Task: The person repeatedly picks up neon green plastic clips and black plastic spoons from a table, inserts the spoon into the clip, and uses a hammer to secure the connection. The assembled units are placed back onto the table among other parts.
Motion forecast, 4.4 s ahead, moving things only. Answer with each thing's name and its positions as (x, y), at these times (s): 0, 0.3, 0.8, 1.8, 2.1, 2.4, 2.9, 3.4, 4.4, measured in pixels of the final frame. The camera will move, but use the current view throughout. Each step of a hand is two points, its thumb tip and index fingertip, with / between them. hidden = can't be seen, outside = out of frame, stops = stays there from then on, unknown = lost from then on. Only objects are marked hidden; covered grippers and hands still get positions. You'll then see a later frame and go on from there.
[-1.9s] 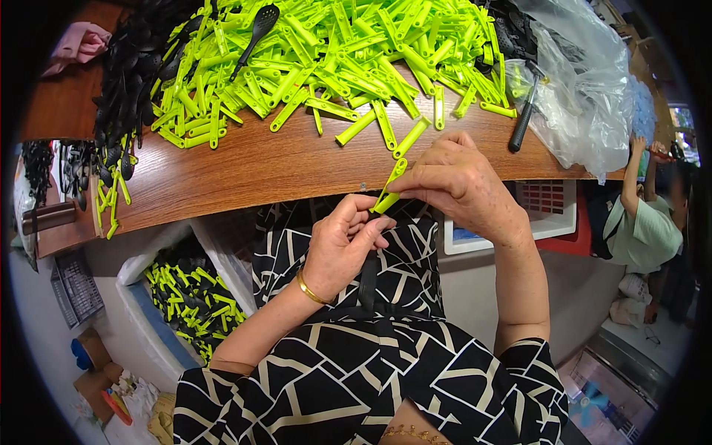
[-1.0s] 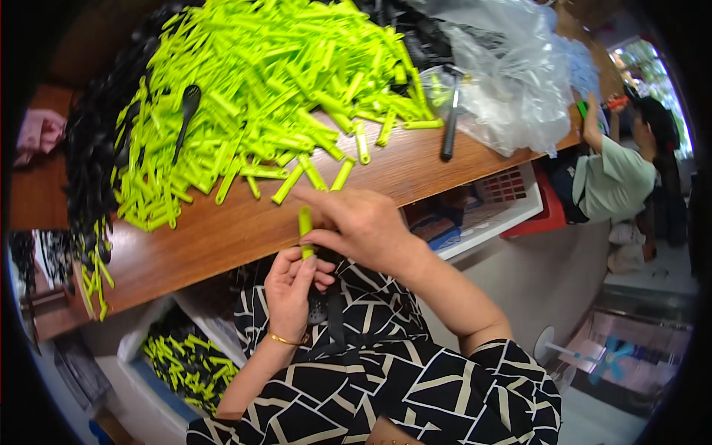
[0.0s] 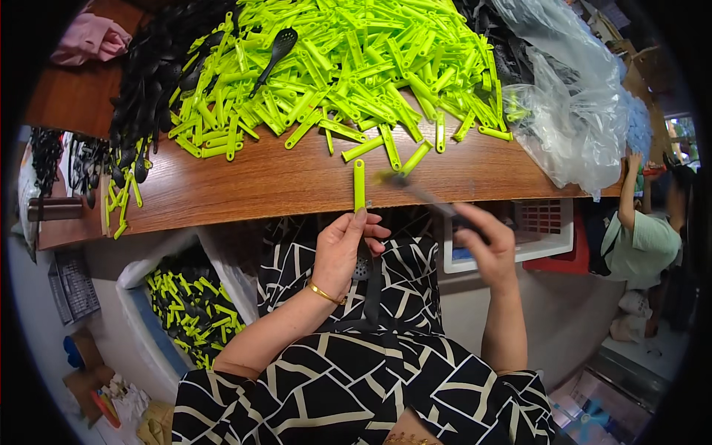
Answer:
small hammer with black grip: (432, 201) (425, 228) (446, 187) (523, 123) stops
black slotted plastic spoon: (277, 55) (277, 55) (277, 55) (277, 55) (272, 51) (203, 99) (299, 184) (326, 166) (369, 201)
neon green handle clip: hidden hidden hidden hidden hidden hidden hidden (407, 111) (415, 177)
left hand: (362, 211)/(375, 219) (370, 219)/(381, 217) (365, 214)/(376, 213) (231, 124)/(222, 105) (267, 71)/(260, 59) (226, 103)/(227, 95) (282, 188)/(298, 164) (331, 172)/(329, 146) (378, 208)/(376, 193)
right hand: (460, 231)/(459, 203) (456, 248)/(455, 222) (467, 216)/(469, 194) (500, 137)/(499, 127) (477, 155)/(477, 148) (442, 125)/(440, 115) (397, 87)/(394, 74) (407, 124)/(408, 116) (408, 186)/(418, 165)

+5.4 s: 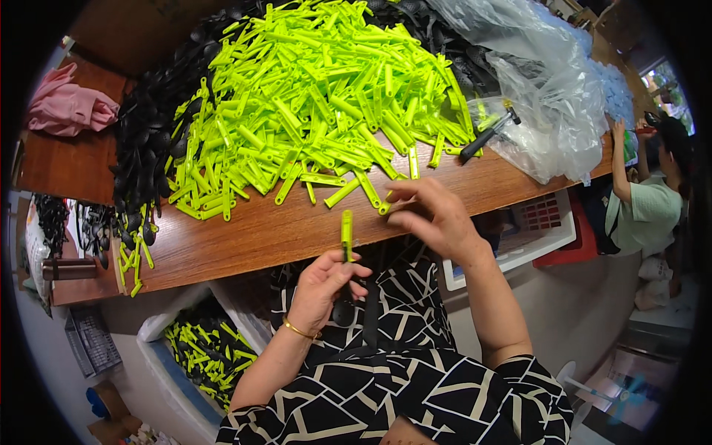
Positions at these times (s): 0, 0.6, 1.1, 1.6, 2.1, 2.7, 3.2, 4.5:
small hammer with black grip: (486, 136) (486, 136) (486, 136) (486, 136) (486, 136) (486, 136) (486, 136) (510, 153)
neon green handle clip: hidden hidden hidden hidden hidden (445, 141) (354, 222) (347, 226)
left hand: (347, 264)/(357, 257) (353, 254)/(364, 255) (352, 256)/(365, 257) (352, 254)/(364, 255) (353, 255)/(364, 255) (354, 255)/(366, 256) (358, 256)/(369, 257) (351, 251)/(364, 258)
right hand: (398, 219)/(393, 192) (413, 165)/(409, 150) (417, 125)/(423, 117) (418, 134)/(424, 105) (433, 117)/(430, 105) (443, 144)/(442, 124) (354, 231)/(341, 211) (494, 150)/(501, 152)

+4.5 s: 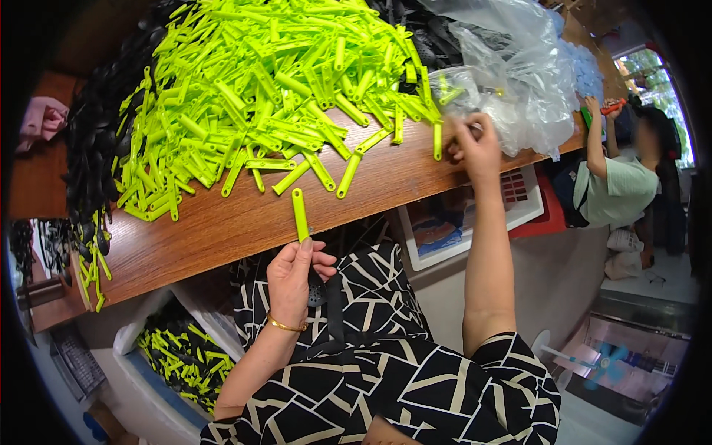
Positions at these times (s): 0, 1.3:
small hammer with black grip: (472, 126) (365, 215)
right hand: (454, 122)/(461, 125) (407, 237)/(398, 218)

